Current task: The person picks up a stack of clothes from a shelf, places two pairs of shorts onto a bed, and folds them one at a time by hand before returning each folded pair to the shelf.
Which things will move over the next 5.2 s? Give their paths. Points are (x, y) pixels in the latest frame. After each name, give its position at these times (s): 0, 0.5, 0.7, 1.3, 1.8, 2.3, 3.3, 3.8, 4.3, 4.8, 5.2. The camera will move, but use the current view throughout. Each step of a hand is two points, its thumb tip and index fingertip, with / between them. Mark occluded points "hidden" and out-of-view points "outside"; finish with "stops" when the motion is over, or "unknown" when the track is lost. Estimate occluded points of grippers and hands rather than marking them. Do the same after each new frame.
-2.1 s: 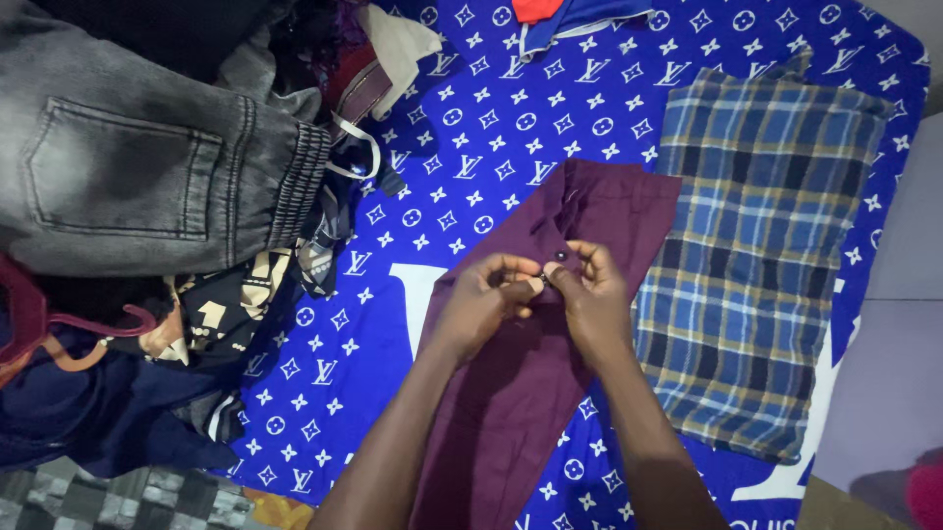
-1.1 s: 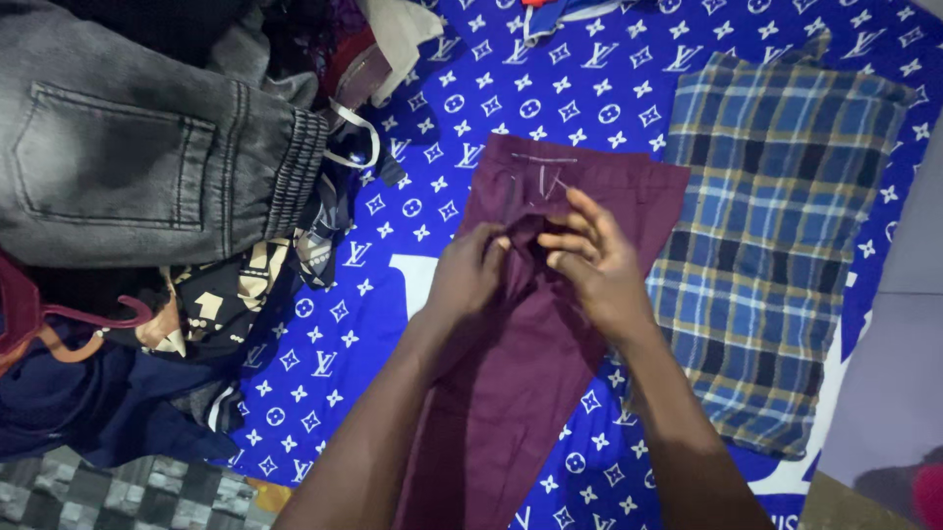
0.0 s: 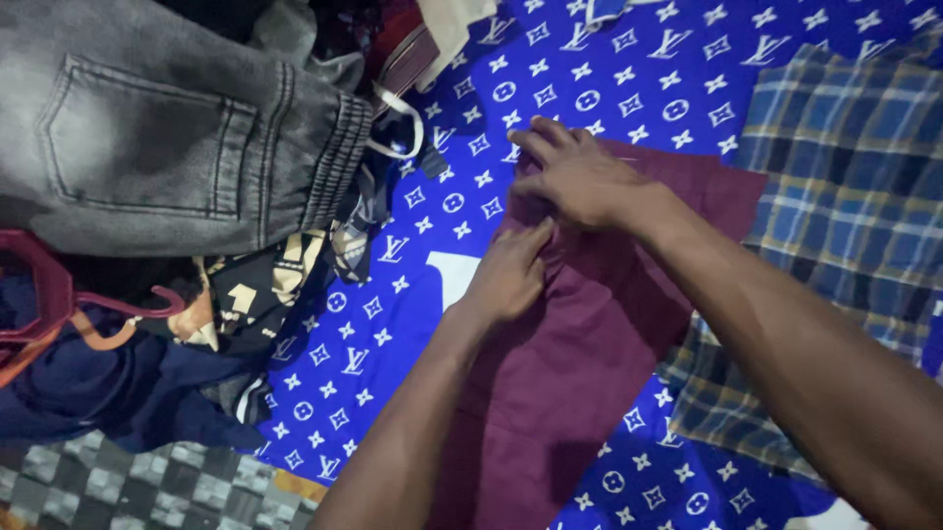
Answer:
maroon trousers: (582, 324) (579, 322) (589, 321) (584, 313) (586, 314) (560, 329) (571, 337) (588, 327) (594, 339) (574, 342) (546, 378)
left hand: (536, 264)/(551, 218) (524, 277)/(513, 279) (538, 292)/(540, 255) (502, 281)/(490, 289) (476, 282)/(474, 304) (469, 320)/(459, 311) (445, 401)/(431, 378) (481, 453)/(465, 423) (486, 451)/(469, 441) (450, 491)/(434, 491) (446, 480)/(428, 449)
right hand: (559, 218)/(505, 185) (558, 193)/(500, 143) (552, 205)/(486, 163) (540, 167)/(539, 153) (537, 156)/(544, 130) (516, 345)/(537, 329) (664, 339)/(683, 322) (571, 476)/(615, 474) (568, 522)/outside outside outside/(556, 529)

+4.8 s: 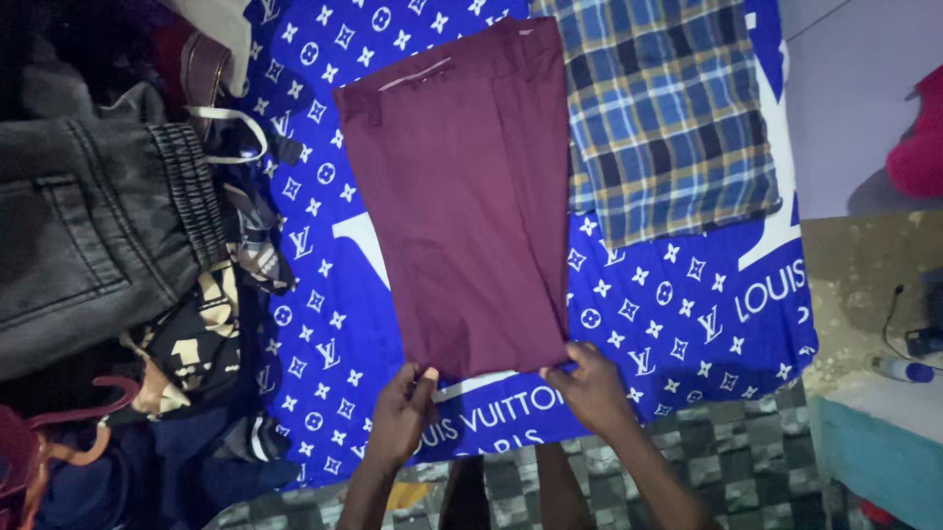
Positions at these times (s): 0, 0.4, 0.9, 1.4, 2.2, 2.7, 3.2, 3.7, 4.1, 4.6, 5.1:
maroon trousers: (464, 206) (471, 255) (463, 230) (461, 217) (445, 210) (457, 223) (463, 230) (458, 288) (437, 238) (441, 247) (439, 249)
left hand: (434, 375)/(427, 387) (436, 378)/(414, 370) (413, 222)/(382, 211) (405, 111)/(401, 95) (373, 279)/(358, 247) (434, 407)/(431, 337) (422, 403)/(430, 348) (422, 419)/(416, 396) (361, 199)/(353, 194) (417, 274)/(391, 239) (383, 271)/(333, 255)
right hand: (543, 376)/(559, 359) (525, 394)/(553, 364) (469, 155)/(494, 136) (485, 123)/(507, 108) (493, 181)/(524, 148) (525, 365)/(545, 338) (509, 383)/(512, 359) (548, 401)/(555, 380) (471, 164)/(480, 151) (422, 284)/(422, 246) (479, 217)/(510, 168)

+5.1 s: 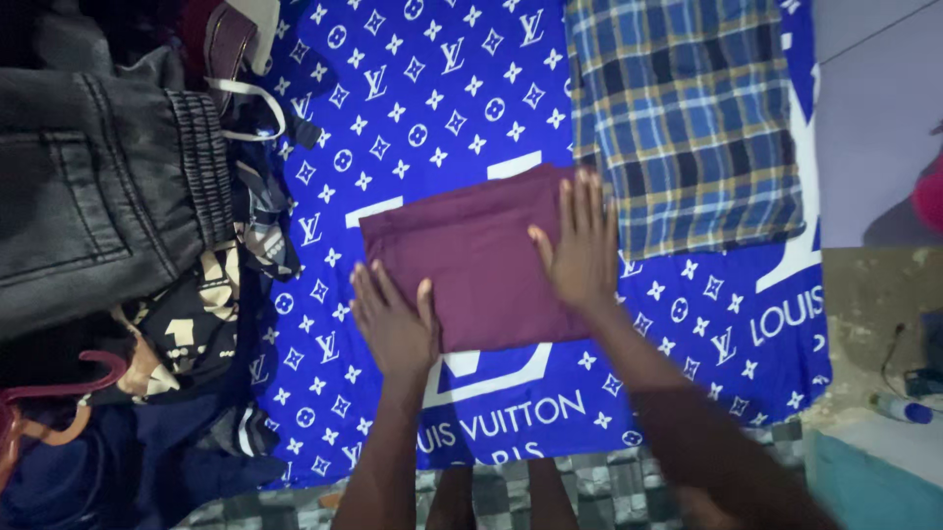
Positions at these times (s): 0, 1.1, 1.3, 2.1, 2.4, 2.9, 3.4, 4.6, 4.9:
maroon trousers: (483, 262) (556, 374) (597, 393) outside outside outside outside outside outside
left hand: (425, 281)/(373, 260) outside/(575, 498) outside unknown
right hand: (526, 232)/(561, 185) outside outside unknown

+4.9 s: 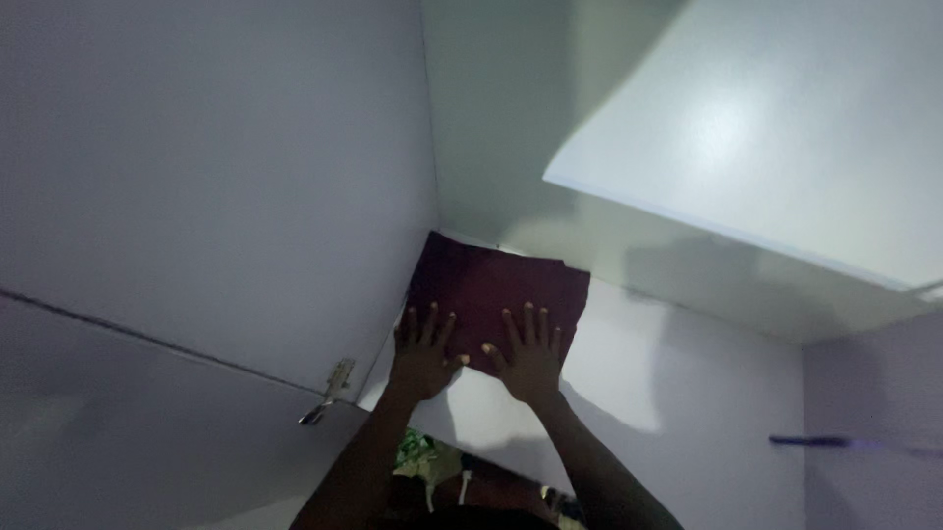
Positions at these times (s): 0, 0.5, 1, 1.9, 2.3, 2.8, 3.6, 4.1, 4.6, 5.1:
maroon trousers: (494, 306) (472, 309) (485, 307) (485, 307) hidden hidden hidden hidden hidden hidden
left hand: (468, 360)/(448, 315) (436, 364)/(420, 330) (352, 523)/(353, 502) unknown
right hand: (486, 348)/(509, 309) (473, 334)/(488, 296) (452, 399)/(459, 375) outside outside outside outside outside outside outside

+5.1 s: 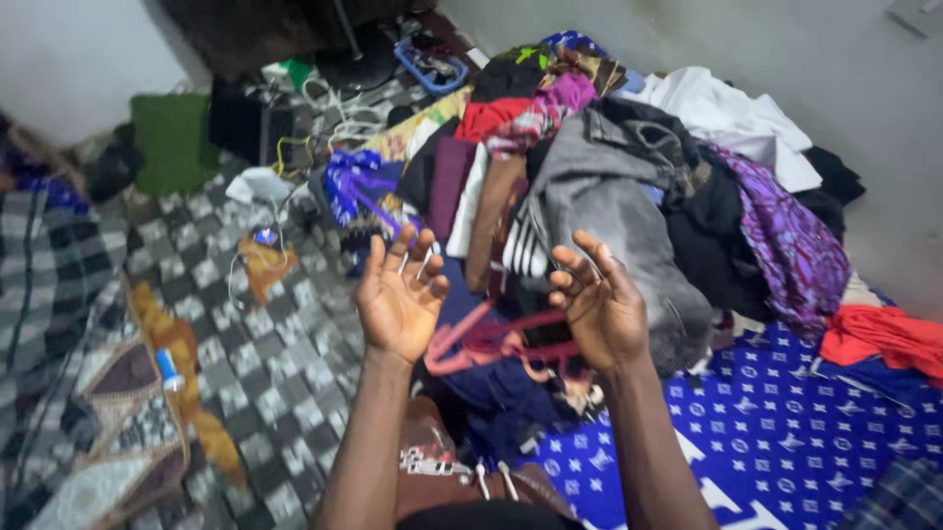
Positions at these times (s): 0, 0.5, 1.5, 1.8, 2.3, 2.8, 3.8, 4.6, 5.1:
brown trousers: (495, 213) (518, 260) (545, 234) (530, 321) (609, 423) outside outside outside outside
left hand: (370, 243)/(406, 231) (364, 158)/(392, 158) (462, 222)/(471, 233) (503, 298)/(529, 299) (573, 520)/(617, 484) outside outside outside outside
right hand: (612, 249)/(581, 234) (504, 180)/(520, 148) (540, 204)/(535, 195) (553, 372)/(551, 346) outside/(643, 508) outside outside outside unknown

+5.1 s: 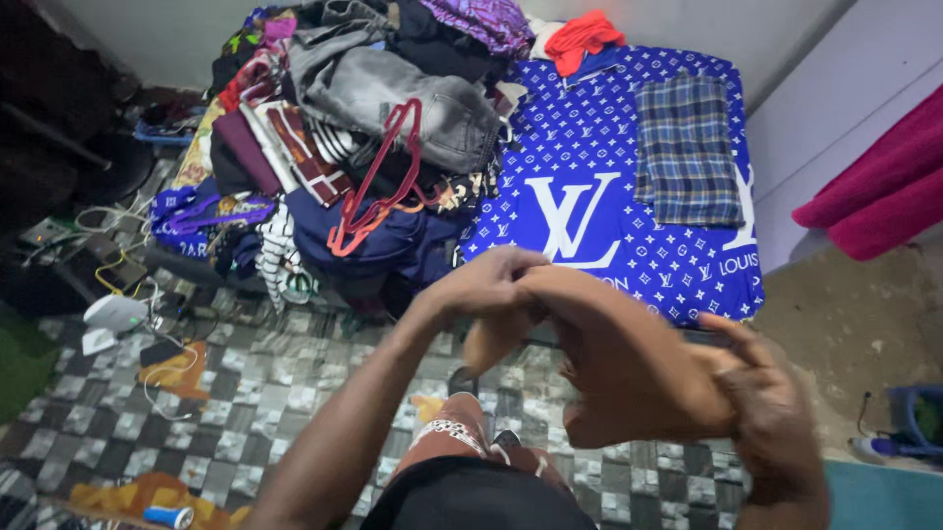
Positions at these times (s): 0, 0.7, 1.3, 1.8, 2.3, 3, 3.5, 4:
brown trousers: (619, 361) (588, 306) (600, 246) (621, 241) (652, 246) (663, 222) (679, 57) outside
left hand: (537, 305)/(554, 291) (584, 293)/(590, 291) (574, 182)/(624, 200) (634, 166)/(655, 188) (653, 189)/(656, 207) (648, 184)/(654, 193) outside outside
right hand: (718, 353)/(701, 318) (644, 268)/(636, 237) (622, 253)/(608, 221) (668, 251)/(653, 217) (740, 246)/(720, 223) (727, 217)/(707, 207) outside outside

